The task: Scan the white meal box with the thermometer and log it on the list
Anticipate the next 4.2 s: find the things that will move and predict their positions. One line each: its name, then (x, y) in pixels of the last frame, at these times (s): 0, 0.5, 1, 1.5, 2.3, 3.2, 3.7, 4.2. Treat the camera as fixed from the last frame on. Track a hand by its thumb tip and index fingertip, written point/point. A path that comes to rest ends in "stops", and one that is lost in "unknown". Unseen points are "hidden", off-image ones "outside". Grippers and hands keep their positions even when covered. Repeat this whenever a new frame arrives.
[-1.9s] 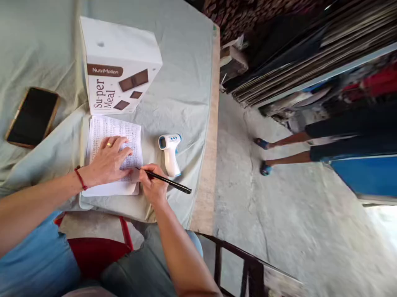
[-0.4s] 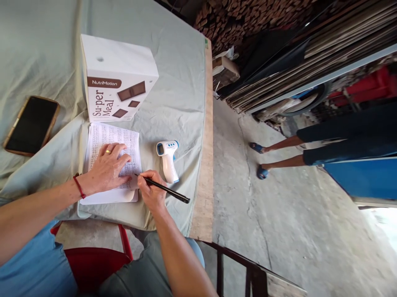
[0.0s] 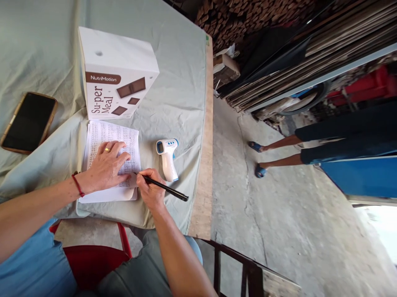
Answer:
white Super Meal box: (115, 73) (115, 73) (115, 73) (115, 73) (115, 73) (115, 73) (110, 68) (135, 103)
white and blue infrared thermometer: (167, 157) (167, 157) (167, 157) (167, 157) (167, 157) (167, 154) (162, 152) (146, 152)
black pen: (163, 186) (161, 187) (164, 186) (165, 186) (164, 187) (143, 177) stops
left hand: (126, 172)/(128, 162) (126, 172)/(127, 161) (127, 173)/(127, 162) (127, 173)/(127, 161) (127, 173)/(128, 162) (94, 110)/(72, 85) (96, 103)/(90, 87) (116, 124)/(115, 117)
right hand: (140, 175)/(140, 177) (140, 175)/(139, 177) (141, 176)/(140, 177) (143, 174)/(141, 176) (143, 175)/(142, 177) (163, 163)/(174, 152) (163, 164)/(156, 152) (149, 167)/(145, 152)

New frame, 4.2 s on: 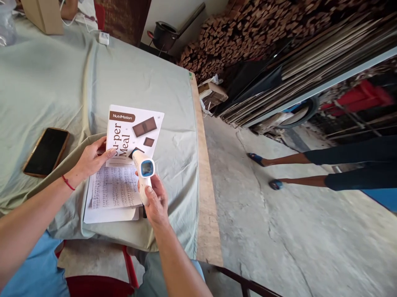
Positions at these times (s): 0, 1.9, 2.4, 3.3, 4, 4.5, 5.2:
white Super Meal box: (133, 135) (114, 113) (117, 115) stops
white and blue infrared thermometer: (144, 173) (163, 171) stops
black pen: (145, 210) (145, 210) (147, 199) (168, 202) (162, 206) stops
left hand: (118, 151)/(118, 144) (102, 136)/(95, 123) (130, 189)/(130, 184) (130, 193)/(133, 183) stops
right hand: (148, 187)/(144, 173) (159, 179)/(163, 176) (152, 188)/(149, 179) (147, 194)/(147, 195) (142, 197)/(142, 199) stops

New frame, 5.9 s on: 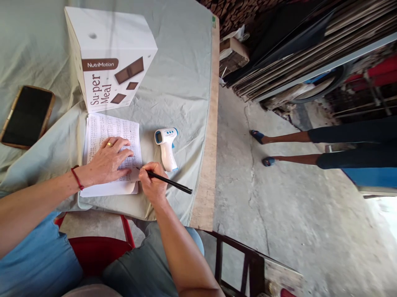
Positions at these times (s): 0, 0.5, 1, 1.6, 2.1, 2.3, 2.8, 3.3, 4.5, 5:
white Super Meal box: (110, 59) (110, 59) (110, 59) (110, 59) (106, 61) (104, 62) (130, 90) (131, 89) (109, 59) (121, 65)
white and blue infrared thermometer: (166, 145) (166, 145) (166, 145) (166, 145) (163, 141) (163, 142) (157, 142) (149, 143) (154, 141) (165, 140)
black pen: (165, 180) (164, 180) (165, 180) (142, 174) (153, 191) stops
right hand: (144, 170)/(143, 173) (143, 171)/(143, 173) (144, 170)/(144, 172) (151, 161)/(141, 156) (158, 153)/(167, 144) (156, 152)/(165, 143) (162, 159)/(156, 143) (152, 159)/(151, 142) (154, 163)/(156, 142) (161, 152)/(166, 144)

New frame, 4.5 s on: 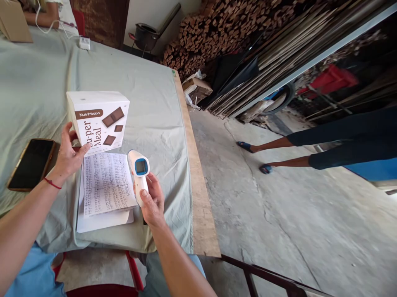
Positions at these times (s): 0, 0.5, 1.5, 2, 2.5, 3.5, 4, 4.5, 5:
white Super Meal box: (99, 121) (107, 124) stops
white and blue infrared thermometer: (139, 172) (153, 168) (152, 174) stops
black pen: (144, 219) (144, 219) (161, 210) (159, 208) stops
left hand: (92, 146)/(77, 124) (92, 150)/(79, 137) (125, 202)/(127, 187) (125, 201)/(127, 192) stops
right hand: (142, 191)/(143, 172) (152, 179)/(156, 171) (152, 199)/(150, 190) (140, 199)/(139, 200) (137, 201)/(135, 203) (139, 201)/(137, 203) stops

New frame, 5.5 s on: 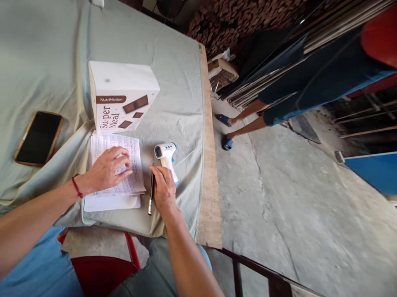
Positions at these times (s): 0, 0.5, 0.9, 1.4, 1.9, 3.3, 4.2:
white Super Meal box: (122, 96) (119, 96) (116, 96) (141, 128) (141, 127) (112, 92) (112, 92)
white and blue infrared thermometer: (166, 158) (164, 154) (177, 149) (171, 148) (171, 148) (166, 160) (166, 160)
black pen: (151, 191) (147, 186) (147, 186) (147, 186) (147, 186) (147, 186) (172, 193)
right hand: (154, 175)/(146, 168) (159, 166)/(166, 155) (172, 161)/(175, 152) (170, 166)/(167, 150) (170, 167)/(169, 154) (153, 171)/(158, 170) (169, 182)/(157, 173)

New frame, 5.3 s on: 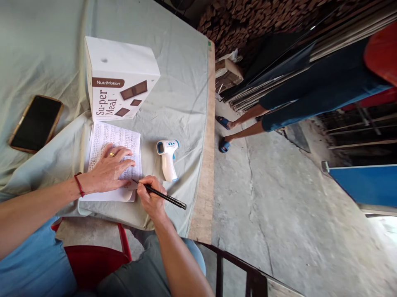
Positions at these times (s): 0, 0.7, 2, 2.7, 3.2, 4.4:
white Super Meal box: (119, 78) (119, 78) (119, 78) (119, 78) (113, 83) (144, 121)
white and blue infrared thermometer: (167, 158) (167, 158) (167, 158) (167, 158) (167, 147) (206, 137)
black pen: (160, 194) (162, 194) (164, 193) (138, 176) stops
left hand: (128, 179)/(132, 168) (127, 179)/(132, 167) (129, 180)/(132, 167) (112, 138)/(108, 137) (98, 109)/(87, 80) (122, 139)/(123, 119)
right hand: (142, 184)/(139, 185) (144, 184)/(141, 186) (145, 183)/(142, 185) (148, 168)/(136, 156) (159, 159)/(165, 150) (171, 162)/(169, 146)

